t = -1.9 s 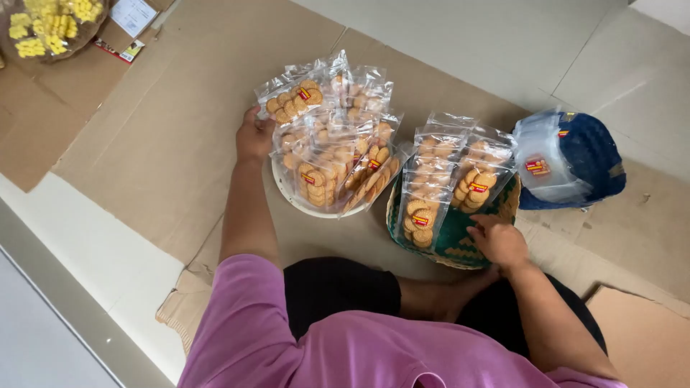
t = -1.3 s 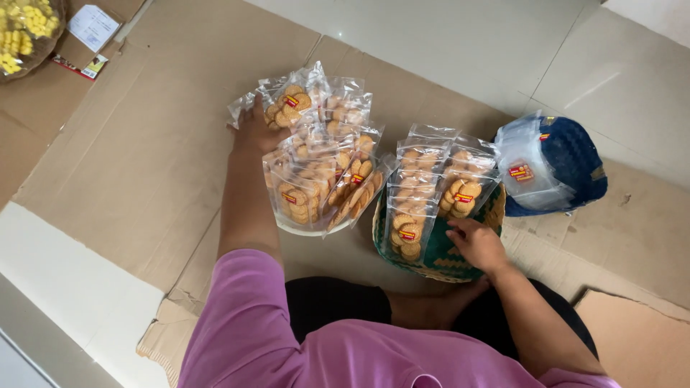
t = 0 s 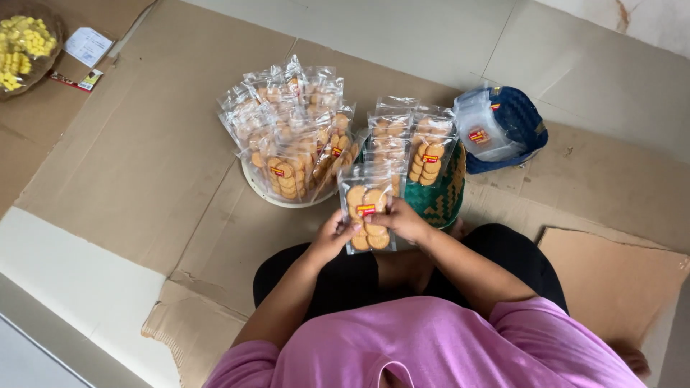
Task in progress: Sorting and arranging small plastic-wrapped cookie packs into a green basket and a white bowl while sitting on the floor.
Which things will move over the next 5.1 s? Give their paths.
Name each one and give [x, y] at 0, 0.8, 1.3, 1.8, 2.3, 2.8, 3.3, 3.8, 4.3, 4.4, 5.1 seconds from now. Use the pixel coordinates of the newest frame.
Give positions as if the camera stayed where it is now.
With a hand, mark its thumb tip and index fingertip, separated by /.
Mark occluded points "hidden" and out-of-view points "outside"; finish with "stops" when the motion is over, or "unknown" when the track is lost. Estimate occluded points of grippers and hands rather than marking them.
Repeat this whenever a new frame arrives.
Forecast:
clear cookie pack with red label: [368, 212] [376, 230] [382, 233] [384, 231] [386, 228] [387, 223] [387, 226] stops
left hand: [361, 226]/[356, 217] [367, 211]/[368, 203] [371, 202]/[375, 200] [369, 202]/[369, 205] [366, 199]/[369, 197] [380, 200]/[378, 195] [377, 196]/[376, 199] [371, 194]/[369, 197] [371, 198]/[369, 199] stops
right hand: [365, 223]/[364, 209] [377, 205]/[381, 204] [383, 203]/[384, 200] [387, 195]/[391, 201] [387, 198]/[393, 197] [382, 189]/[391, 191] [389, 182]/[395, 195] [383, 188]/[388, 193] [385, 186]/[393, 195] [378, 194]/[391, 197] [381, 196]/[394, 195]

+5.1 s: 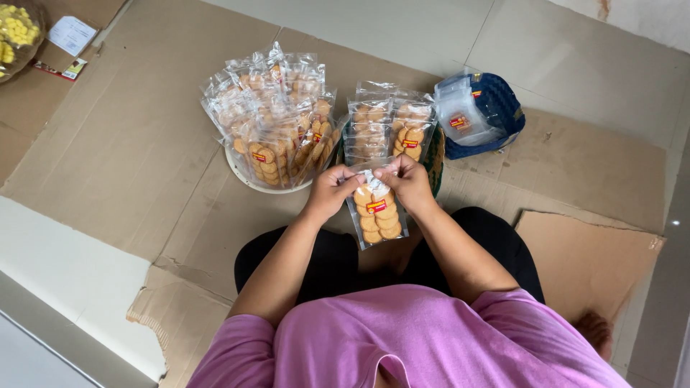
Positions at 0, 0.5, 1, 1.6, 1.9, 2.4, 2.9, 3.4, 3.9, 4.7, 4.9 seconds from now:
clear cookie pack with red label: [376, 206] [385, 200] [373, 196] [360, 171] [378, 143] [409, 142] [395, 146] stops
left hand: [361, 179]/[358, 182] [363, 182]/[361, 183] [345, 163]/[347, 168] [352, 169]/[348, 156] [350, 177]/[345, 150] [247, 207]/[243, 198] [244, 261]/[240, 232] [241, 265]/[239, 225] [227, 265]/[237, 225] [282, 248]/[249, 234] [290, 270]/[248, 260]
right hand: [372, 174]/[385, 174] [382, 167]/[391, 174] [368, 179]/[372, 178] [356, 191]/[365, 162] [380, 152]/[387, 141] [405, 153]/[423, 145] [465, 166]/[480, 156] [501, 226]/[503, 245] [518, 237]/[526, 249] [491, 211]/[501, 215] [445, 143]/[449, 139]

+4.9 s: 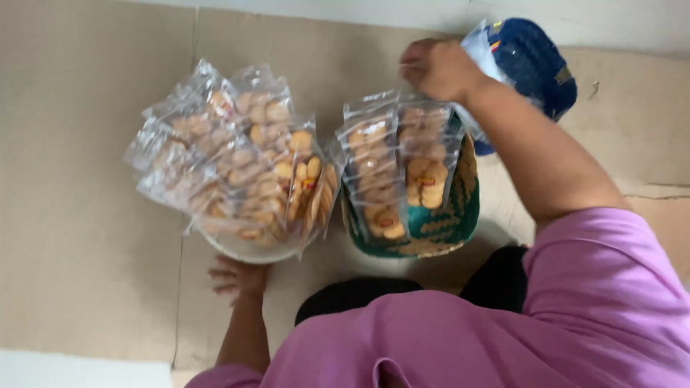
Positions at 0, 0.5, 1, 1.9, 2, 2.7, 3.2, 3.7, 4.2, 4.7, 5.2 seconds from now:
left hand: [268, 252]/[218, 260] [299, 263]/[247, 265] [295, 223]/[247, 212] [297, 204]/[258, 207] [294, 206]/[256, 205] [311, 187]/[286, 184] [313, 179]/[272, 189] [296, 206]/[269, 223] [288, 206]/[261, 223] [300, 205]/[269, 207] [326, 220]/[312, 216]
right hand: [407, 72]/[408, 63] [388, 117]/[387, 70] [389, 109]/[411, 63] [369, 79]/[383, 28] [366, 75]/[378, 25] [351, 40]/[353, 21] [463, 99]/[490, 69] [458, 103]/[490, 83] [459, 103]/[489, 85] [458, 76]/[494, 48] [467, 102]/[479, 60]

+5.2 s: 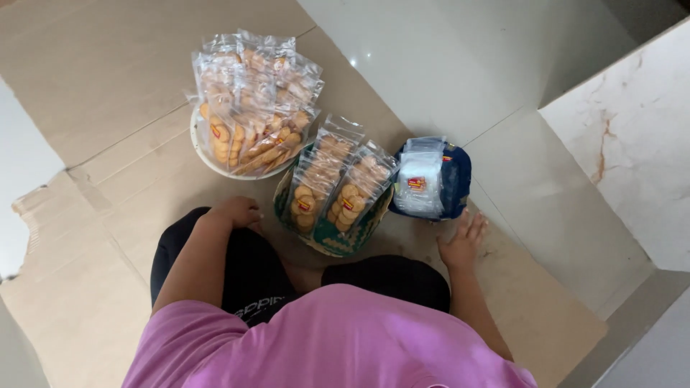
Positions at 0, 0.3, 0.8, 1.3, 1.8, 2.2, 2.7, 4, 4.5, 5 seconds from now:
clear cookie pack with red label: hidden hidden [260, 142] [263, 146] [287, 177] [318, 183] [333, 187] [332, 230] stops
green woven basket: [332, 199] [332, 199] [332, 199] [344, 206] [352, 177] [342, 190] stops
blue basket of empty plastic bags: [431, 179] [431, 179] [439, 212] [435, 222] stops
left hand: [262, 215]/[256, 207] [269, 212]/[265, 197] [273, 180]/[273, 166] [261, 165]/[263, 157] [280, 197]/[279, 183] [314, 205]/[291, 157] [332, 218]/[335, 201] [329, 199]/[329, 199] stops
right hand: [439, 234]/[467, 207] [416, 232]/[425, 211] [420, 241]/[422, 236] [339, 270]/[346, 252] [358, 229]/[356, 226] [347, 186]/[339, 189] [339, 191]/[341, 194] [342, 193]/[342, 192] [342, 196]/[341, 201] [345, 195]/[345, 199]

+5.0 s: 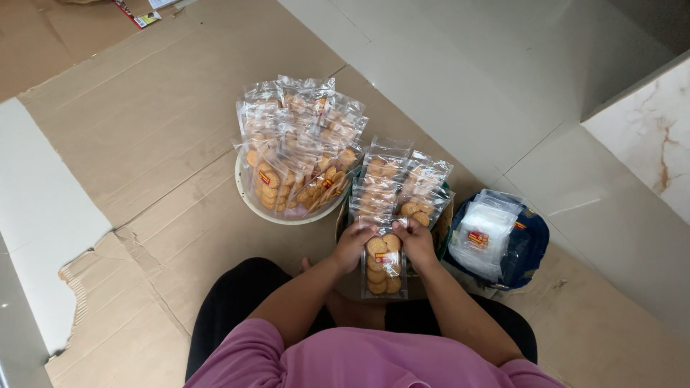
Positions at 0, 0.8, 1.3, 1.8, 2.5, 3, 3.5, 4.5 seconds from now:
clear cookie pack with red label: [384, 260] [387, 256] [393, 257] [387, 265] [394, 260] [392, 262] [394, 260] [394, 250]
right hand: [392, 224]/[392, 228] [391, 224]/[395, 225] [398, 219]/[400, 223] [380, 237]/[385, 233] [395, 221]/[394, 225] [385, 229]/[389, 230] [397, 220]/[400, 227] [401, 213]/[399, 221]

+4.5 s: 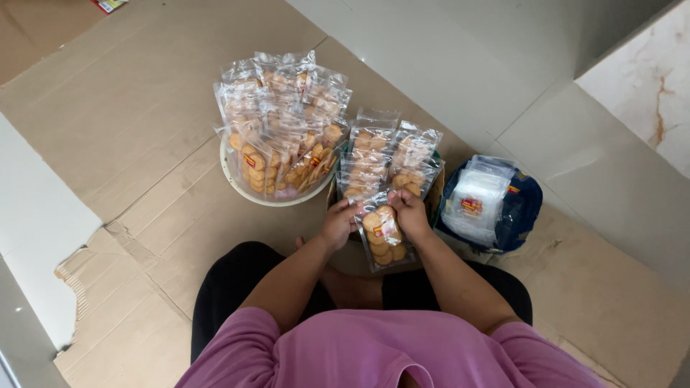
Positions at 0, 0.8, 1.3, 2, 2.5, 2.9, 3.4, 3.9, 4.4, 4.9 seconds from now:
clear cookie pack with red label: [383, 232] [422, 181] [407, 198] [413, 189] stops
clear cookie pack with red label: hidden hidden hidden [308, 161] [308, 161] [304, 162] [367, 177] [368, 230] [386, 248] [384, 249]
left hand: [362, 203]/[362, 201] [381, 233]/[383, 213] [380, 251]/[384, 242] [378, 255]/[382, 246] [317, 187]/[315, 172] [301, 184]/[299, 184] [344, 204]/[341, 205] [359, 201]/[360, 200] [390, 217]/[389, 216] [384, 219]/[384, 218]
right hand: [389, 194]/[388, 203] [418, 185]/[432, 172] [403, 211]/[430, 174] [393, 218]/[394, 205] [386, 224]/[387, 216] [387, 218]/[388, 213] [397, 195]/[386, 192] [379, 220]/[380, 222] [386, 217]/[389, 220] [386, 219]/[387, 221]

